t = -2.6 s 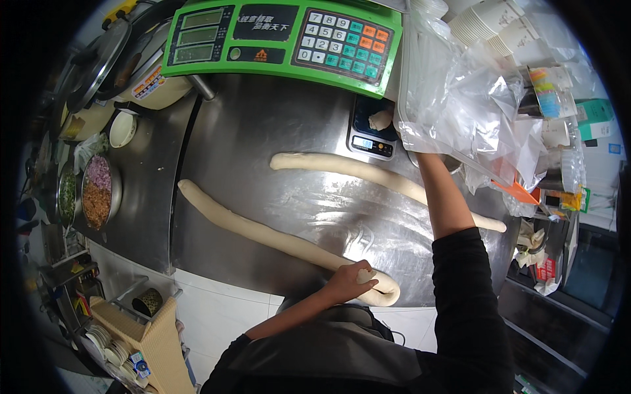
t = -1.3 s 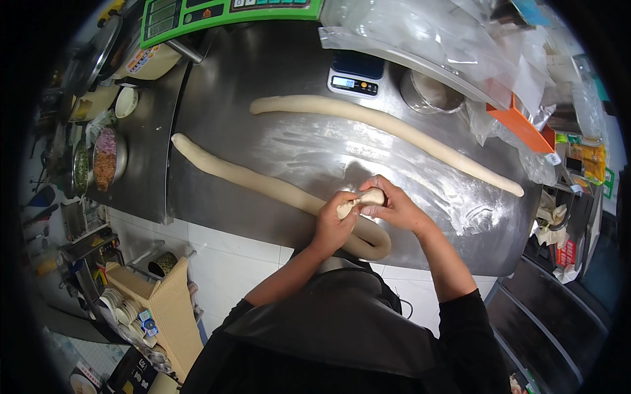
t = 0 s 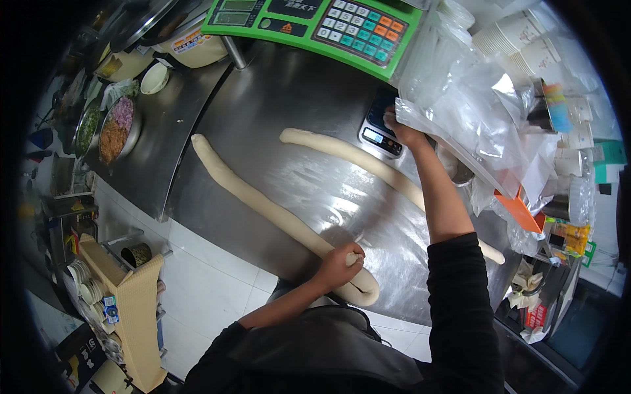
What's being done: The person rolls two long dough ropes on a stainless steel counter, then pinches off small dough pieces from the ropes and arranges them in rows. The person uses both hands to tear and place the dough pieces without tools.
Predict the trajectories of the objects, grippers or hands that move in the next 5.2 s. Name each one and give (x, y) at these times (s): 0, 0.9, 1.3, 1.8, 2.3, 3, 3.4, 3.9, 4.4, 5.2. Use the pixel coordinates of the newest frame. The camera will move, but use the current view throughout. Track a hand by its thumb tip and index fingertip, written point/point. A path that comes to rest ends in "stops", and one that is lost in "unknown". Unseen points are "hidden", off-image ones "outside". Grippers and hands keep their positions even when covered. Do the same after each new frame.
long thick dough rope: (294, 227) (289, 224) (286, 221) (282, 217) (286, 220) (282, 217) (278, 215) (283, 217) (304, 235) (308, 239)
small dough piece: (390, 118) (394, 114) (395, 117) (349, 225) (355, 248) (372, 229) (324, 178) stops
left hand: (361, 260)/(361, 256) (352, 265)/(350, 258) (351, 265)/(349, 258) (332, 243)/(335, 243) (349, 250)/(345, 241) (337, 245)/(335, 239) (341, 260)/(342, 257) (342, 267)/(337, 259) (372, 276)/(358, 232) (374, 277)/(369, 262)
right hand: (383, 116)/(388, 110) (407, 117)/(409, 110) (393, 121)/(399, 110) (358, 236)/(346, 216) (360, 260)/(348, 237) (364, 235)/(362, 225) (322, 190)/(324, 171) (318, 189)/(322, 165) (361, 284)/(364, 268) (354, 273)/(366, 263)

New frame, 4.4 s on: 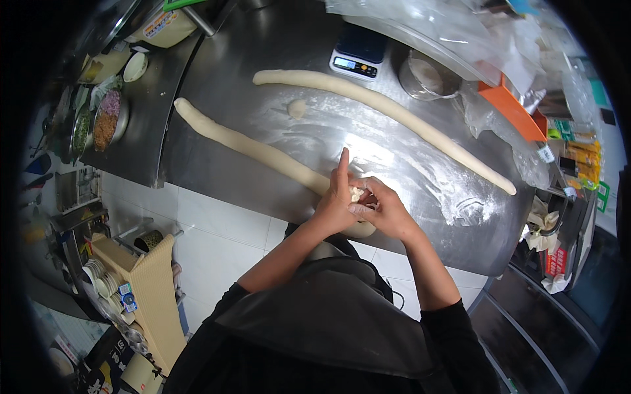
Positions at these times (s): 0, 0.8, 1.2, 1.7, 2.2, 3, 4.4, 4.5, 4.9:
long thick dough rope: (286, 164) (291, 168) (273, 157) (267, 158) (267, 157) (265, 154) (272, 158) (273, 158) (269, 156)
small dough piece: hidden hidden (361, 161) (365, 48) (362, 42) (362, 46) (322, 109) stops
left hand: (367, 204)/(342, 155) (369, 203)/(362, 188) (362, 192)/(357, 181) (367, 210)/(356, 182) (356, 191)/(347, 170) (344, 194)/(336, 187) (357, 203)/(349, 188) (360, 201)/(354, 187) (358, 193)/(352, 182)
right hand: (352, 208)/(354, 191) (342, 195)/(354, 184) (356, 158)/(360, 156) (361, 48)/(368, 45) (363, 79)/(365, 72) (357, 46)/(362, 39) (347, 195)/(347, 182) (342, 195)/(347, 179) (333, 179)/(341, 174)

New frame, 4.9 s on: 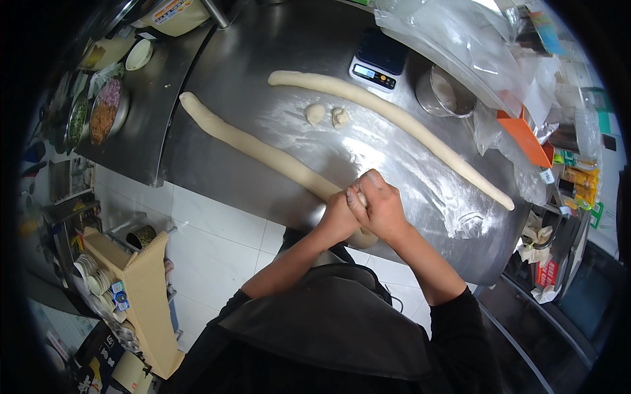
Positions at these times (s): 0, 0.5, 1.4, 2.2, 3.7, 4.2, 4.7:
small dough piece: hidden (405, 118) (358, 123) stops
left hand: (370, 206)/(364, 194) (385, 222)/(370, 213) (378, 212)/(356, 156) (379, 212)/(376, 199) (371, 202)/(349, 148) (385, 215)/(382, 197) (389, 207)/(382, 200)
right hand: (349, 192)/(358, 187) (388, 109)/(401, 109) (363, 208)/(361, 194) (358, 200)/(374, 196) (360, 199)/(359, 185) (380, 207)/(385, 194) (384, 170)/(389, 169)

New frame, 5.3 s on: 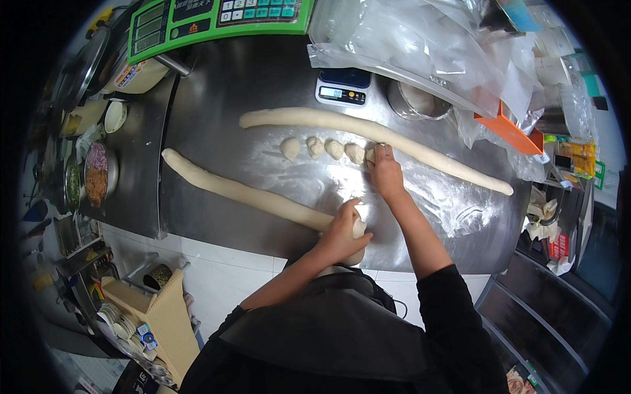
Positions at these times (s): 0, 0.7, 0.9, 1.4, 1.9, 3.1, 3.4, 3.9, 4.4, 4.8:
long thick dough rope: (262, 200) (282, 209) (288, 213) (281, 208) (268, 202) (296, 216) (301, 218) (310, 217) (314, 218) (324, 213)
small dough piece: hidden hidden hidden (399, 191) (391, 156) stops
left hand: (370, 238)/(358, 201) (380, 244)/(376, 220) (391, 244)/(385, 233) (398, 253)/(396, 244) (383, 247)/(371, 217) (400, 251)/(381, 195) (406, 248)/(401, 224) (412, 241)/(409, 212) (381, 252)/(382, 231) (419, 204)/(417, 180)
right hand: (368, 162)/(376, 148) (379, 244)/(380, 226) (370, 244)/(383, 230) (396, 186)/(400, 188) (382, 164)/(391, 147) (388, 240)/(387, 226) (392, 247)/(398, 230) (424, 252)/(430, 245) (388, 247)/(397, 231) (426, 200)/(445, 188)

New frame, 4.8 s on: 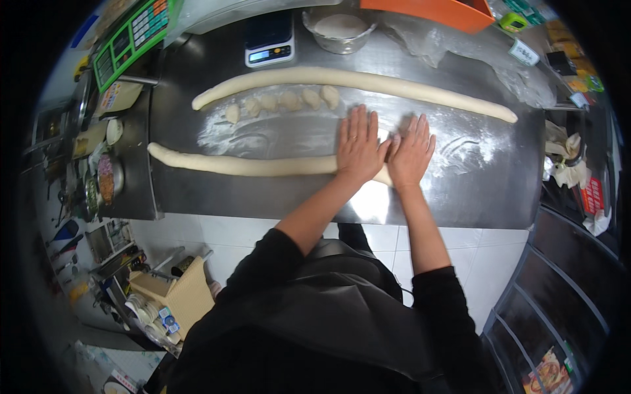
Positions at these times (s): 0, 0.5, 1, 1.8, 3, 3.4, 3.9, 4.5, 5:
long thick dough rope: (276, 166) (267, 170) (251, 180) (289, 172) (311, 178) (283, 172) (276, 174) (265, 176) (261, 176)
left hand: (387, 142)/(374, 114) (393, 183)/(389, 153) (317, 213)/(316, 187) (250, 170)/(242, 165) (428, 232)/(429, 203) (409, 230)/(406, 202) (396, 207)/(379, 188) (381, 206)/(362, 189) (377, 204)/(356, 190)
right hand: (396, 137)/(415, 118) (397, 190)/(409, 169) (384, 220)/(387, 193) (428, 204)/(429, 185) (411, 227)/(428, 200) (408, 218)/(423, 200) (390, 216)/(398, 209) (369, 222)/(372, 216) (362, 212)/(368, 210)

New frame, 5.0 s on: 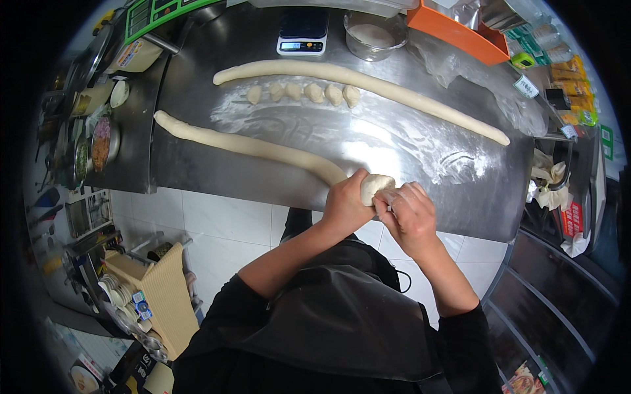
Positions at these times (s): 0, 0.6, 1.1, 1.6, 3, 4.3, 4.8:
long thick dough rope: (284, 155) (239, 145) (215, 140) (213, 138) (197, 134) stops
left hand: (388, 197)/(371, 182) (344, 175)/(327, 163) (295, 150)/(280, 142) (276, 147)/(267, 135) (260, 140)/(244, 129) (233, 155)/(225, 148) (231, 166)/(215, 151)
right hand: (378, 200)/(386, 198) (329, 177)/(328, 165) (272, 148)/(269, 134) (206, 77)/(210, 84) (227, 144)/(224, 128) (138, 109)/(142, 107) (123, 116)/(126, 112)

